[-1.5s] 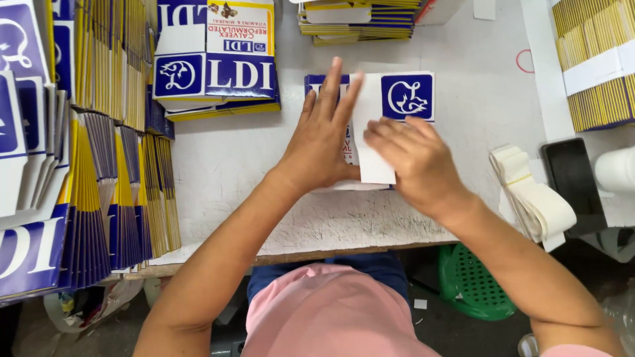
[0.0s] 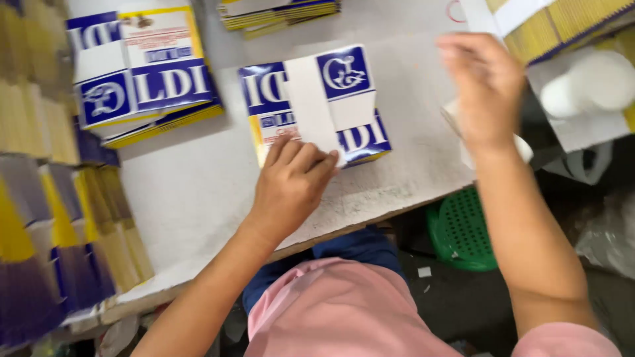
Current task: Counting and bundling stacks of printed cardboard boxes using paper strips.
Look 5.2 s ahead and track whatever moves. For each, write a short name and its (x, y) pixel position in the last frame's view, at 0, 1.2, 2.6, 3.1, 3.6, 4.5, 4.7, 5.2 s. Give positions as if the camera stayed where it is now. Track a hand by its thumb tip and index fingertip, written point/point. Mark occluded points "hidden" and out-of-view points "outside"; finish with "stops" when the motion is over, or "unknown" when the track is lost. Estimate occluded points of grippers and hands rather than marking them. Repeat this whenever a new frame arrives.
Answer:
small piece of white tape: hidden (493, 125) (339, 178) (338, 178) (337, 173) (333, 165) hidden hidden
left hand: (335, 173)/(335, 158) (328, 175)/(335, 157) (318, 171)/(332, 144) (319, 172)/(331, 158) (317, 179)/(331, 158) (322, 186)/(335, 154) (320, 184)/(330, 154) (285, 120)/(228, 90)
right hand: (443, 55)/(441, 48) (468, 156)/(472, 131) (357, 193)/(353, 192) (354, 193)/(350, 192) (346, 186)/(344, 184) (342, 186)/(336, 178) (369, 167)/(367, 155) (377, 86)/(378, 59)

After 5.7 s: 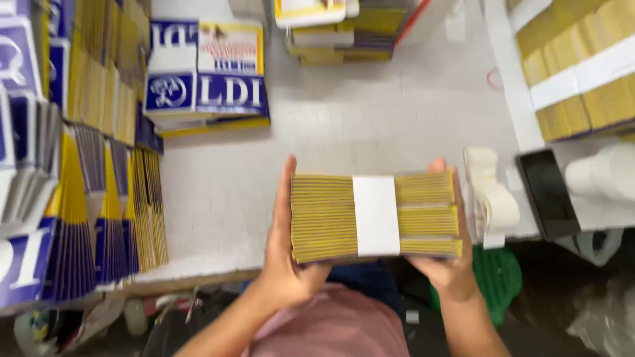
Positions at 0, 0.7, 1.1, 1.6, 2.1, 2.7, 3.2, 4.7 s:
bundle of LDI cartons with white paper band: (375, 216) (359, 209) (357, 204) (533, 125) outside outside outside outside
thick stack of flat blue and yellow LDI cartons: (337, 18) (337, 18) (337, 18) (337, 18) (337, 18) (337, 18) (337, 18) outside
left hand: (325, 255)/(285, 168) (300, 241)/(285, 159) (318, 247)/(315, 145) (507, 106)/(473, 69) outside outside (379, 79)/(363, 37) (301, 106)/(289, 87)
right hand: (402, 255)/(449, 177) (430, 237)/(437, 145) (383, 231)/(391, 183) (606, 202)/(621, 147) outside outside (550, 47)/(558, 21) (301, 56)/outside

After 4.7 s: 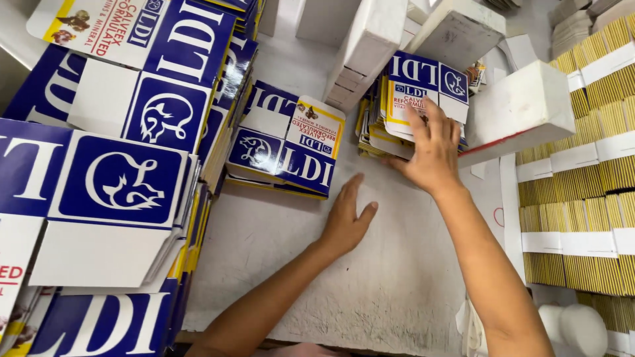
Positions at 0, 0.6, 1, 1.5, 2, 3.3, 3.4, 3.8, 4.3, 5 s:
thick stack of flat blue and yellow LDI cartons: (422, 101) (418, 102) (421, 101) (431, 96) (423, 107) (403, 271) (402, 271) (401, 276) (371, 328) (371, 322)
left hand: (375, 203)/(364, 178) (381, 85)/(390, 97) (381, 78)/(404, 94) (395, 62)/(414, 93) (415, 105)/(411, 112) (369, 287)/(365, 231) (368, 296)/(371, 238) (373, 293)/(369, 242) outside/(433, 305) (297, 279)/(318, 222)
right hand: (390, 162)/(411, 108) (402, 186)/(390, 176) (406, 161)/(396, 149) (417, 160)/(409, 139) (473, 164)/(422, 155) (533, 306)/(548, 243) (495, 301)/(522, 225) outside/(440, 240) (416, 327)/(433, 280) (451, 320)/(411, 269)

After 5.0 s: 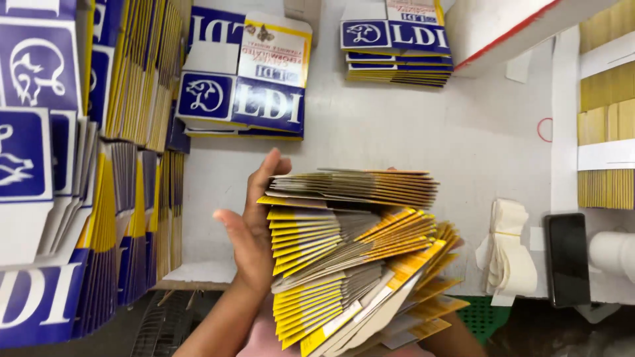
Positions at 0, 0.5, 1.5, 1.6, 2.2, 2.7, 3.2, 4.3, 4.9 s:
thick stack of flat blue and yellow LDI cartons: (352, 258) (352, 260) (341, 256) (336, 254) (317, 265) (326, 262) (329, 260) (332, 256) (332, 262)
left hand: (218, 217)/(277, 155) (279, 259)/(257, 174) (198, 329)/(259, 198) (213, 305)/(249, 183) (252, 207)/(263, 186) (220, 260)/(259, 199) (291, 297)/(251, 177) (374, 348)/(357, 211) (360, 321)/(362, 216)
right hand: (437, 256)/(402, 202) (461, 236)/(404, 179) (435, 263)/(402, 221) (429, 266)/(398, 226) (422, 236)/(370, 199) (418, 264)/(385, 221) (434, 208)/(374, 199) (418, 205)/(394, 204) (412, 218)/(393, 200)

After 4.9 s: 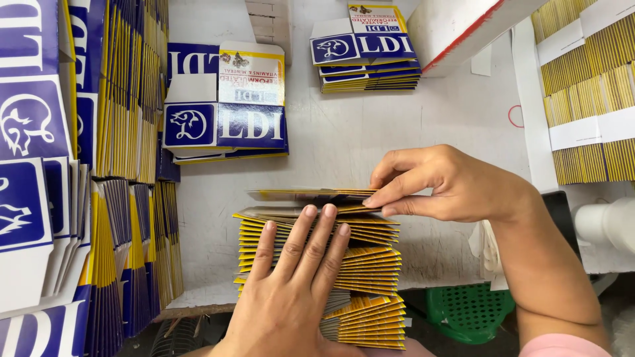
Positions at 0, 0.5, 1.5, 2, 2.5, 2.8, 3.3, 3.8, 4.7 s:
thick stack of flat blue and yellow LDI cartons: (319, 276) (316, 268) (332, 235) (354, 285) (354, 301) (348, 286) (342, 278) (359, 279) (345, 281)
few flat LDI cartons: (317, 194) (382, 115) (360, 43) stops
left hand: (356, 329)/(340, 226) (335, 297)/(333, 239) (311, 280)/(321, 222) (172, 261)/(277, 208) (238, 316)/(275, 235) (242, 307)/(262, 220) (255, 263)/(263, 205) (253, 276)/(267, 207) (282, 340)/(248, 231)
right hand: (388, 220)/(367, 206) (424, 156)/(427, 134) (413, 236)/(403, 247) (422, 220)/(369, 217) (395, 201)/(358, 208) (392, 192)/(363, 200) (394, 203)/(376, 188) (409, 217)/(389, 204) (386, 221)/(363, 217)

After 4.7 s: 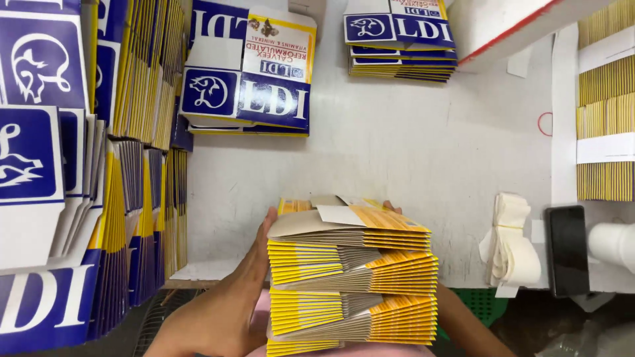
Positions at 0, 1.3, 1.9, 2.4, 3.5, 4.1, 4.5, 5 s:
thick stack of flat blue and yellow LDI cartons: (352, 278) (348, 281) (368, 242) (374, 277) (363, 275) (365, 243) (358, 252) (332, 275)
left hand: (288, 331)/(267, 216) (304, 339)/(290, 226) (340, 264)/(311, 197) (304, 302)/(288, 223) (309, 337)/(289, 240) (326, 305)/(283, 230) (324, 301)/(299, 222) (313, 298)/(291, 219)
right hand: (397, 222)/(373, 214) (383, 278)/(400, 228) (387, 292)/(413, 194) (430, 288)/(445, 208) (371, 287)/(386, 241) (367, 260)/(374, 239) (379, 258)/(384, 229) (388, 308)/(385, 228)

